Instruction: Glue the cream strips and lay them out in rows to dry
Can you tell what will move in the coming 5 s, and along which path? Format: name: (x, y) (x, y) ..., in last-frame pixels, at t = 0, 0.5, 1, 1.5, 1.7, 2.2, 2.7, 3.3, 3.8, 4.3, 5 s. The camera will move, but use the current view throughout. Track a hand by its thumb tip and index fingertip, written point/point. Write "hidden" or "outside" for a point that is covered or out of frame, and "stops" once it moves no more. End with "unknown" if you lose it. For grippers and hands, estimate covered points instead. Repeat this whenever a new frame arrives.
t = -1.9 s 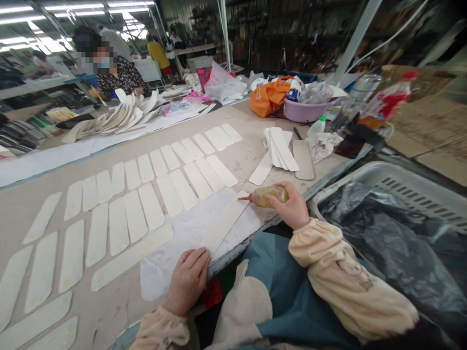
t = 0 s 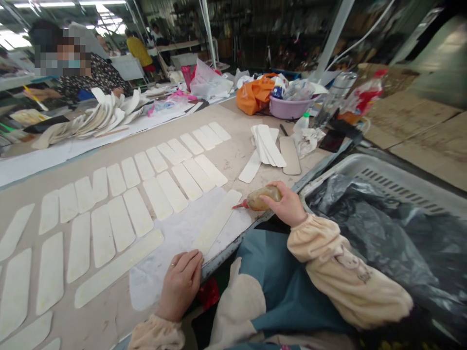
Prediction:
glue squeeze bottle with red nozzle: (261, 199) (260, 188) (268, 197) (290, 196) (293, 197) (297, 196) (304, 191) (321, 185) (317, 186) (310, 191) (242, 218)
long cream strip: (217, 223) (217, 222) (220, 221) (215, 227) (172, 258) (133, 284) (132, 291) stops
long cream strip: (251, 166) (251, 166) (251, 166) (251, 166) (251, 166) (251, 166) (251, 166) (254, 164) (254, 166) (244, 201) (228, 214)
left hand: (200, 263)/(204, 255) (201, 262)/(204, 256) (201, 258)/(203, 254) (190, 265)/(192, 268) (127, 310)/(137, 308) (64, 344)/(75, 343) (126, 257)/(120, 269) (247, 179)/(245, 182) (247, 180)/(244, 182) (228, 221)/(227, 226) (215, 252)/(217, 247)
right hand: (261, 196)/(267, 187) (261, 187)/(267, 179) (268, 194)/(273, 186) (294, 192)/(299, 186) (296, 194)/(300, 187) (298, 196)/(304, 189) (317, 188)/(315, 187) (335, 183)/(330, 185) (332, 184)/(326, 186) (322, 187)/(319, 187) (243, 219)/(245, 205)

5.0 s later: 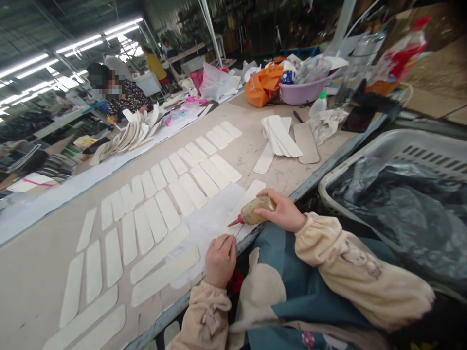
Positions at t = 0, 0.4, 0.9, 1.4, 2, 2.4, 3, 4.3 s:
glue squeeze bottle with red nozzle: (255, 210) (253, 207) (283, 180) (263, 205) (269, 197) (255, 212) (287, 182) (268, 207)
right hand: (256, 211)/(258, 198) (254, 207)/(256, 196) (283, 179)/(289, 170) (263, 206)/(264, 194) (269, 197)/(273, 185) (253, 213)/(255, 201) (287, 181)/(294, 172) (267, 207)/(269, 195)

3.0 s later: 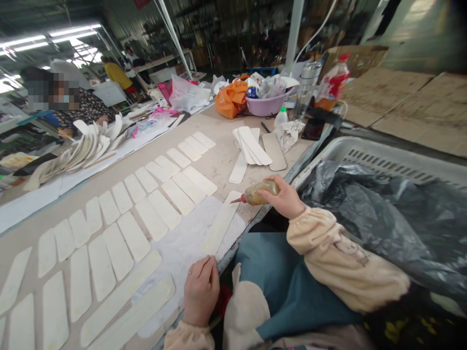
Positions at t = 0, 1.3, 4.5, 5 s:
glue squeeze bottle with red nozzle: (260, 193) (244, 220) (294, 178) (297, 174)
long cream strip: (222, 224) (220, 227) (167, 326) (167, 326)
right hand: (260, 191)/(265, 181) (243, 221)/(244, 207) (303, 175)/(297, 178) (310, 173)/(301, 176)

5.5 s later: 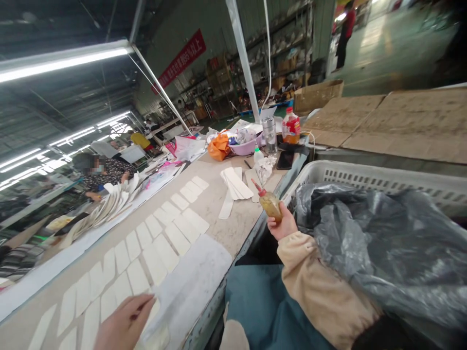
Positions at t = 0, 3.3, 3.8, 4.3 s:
glue squeeze bottle with red nozzle: (270, 205) (282, 172) stops
right hand: (279, 203)/(273, 206) (267, 185)/(280, 174) (256, 200)/(262, 193) (245, 213)/(249, 206)

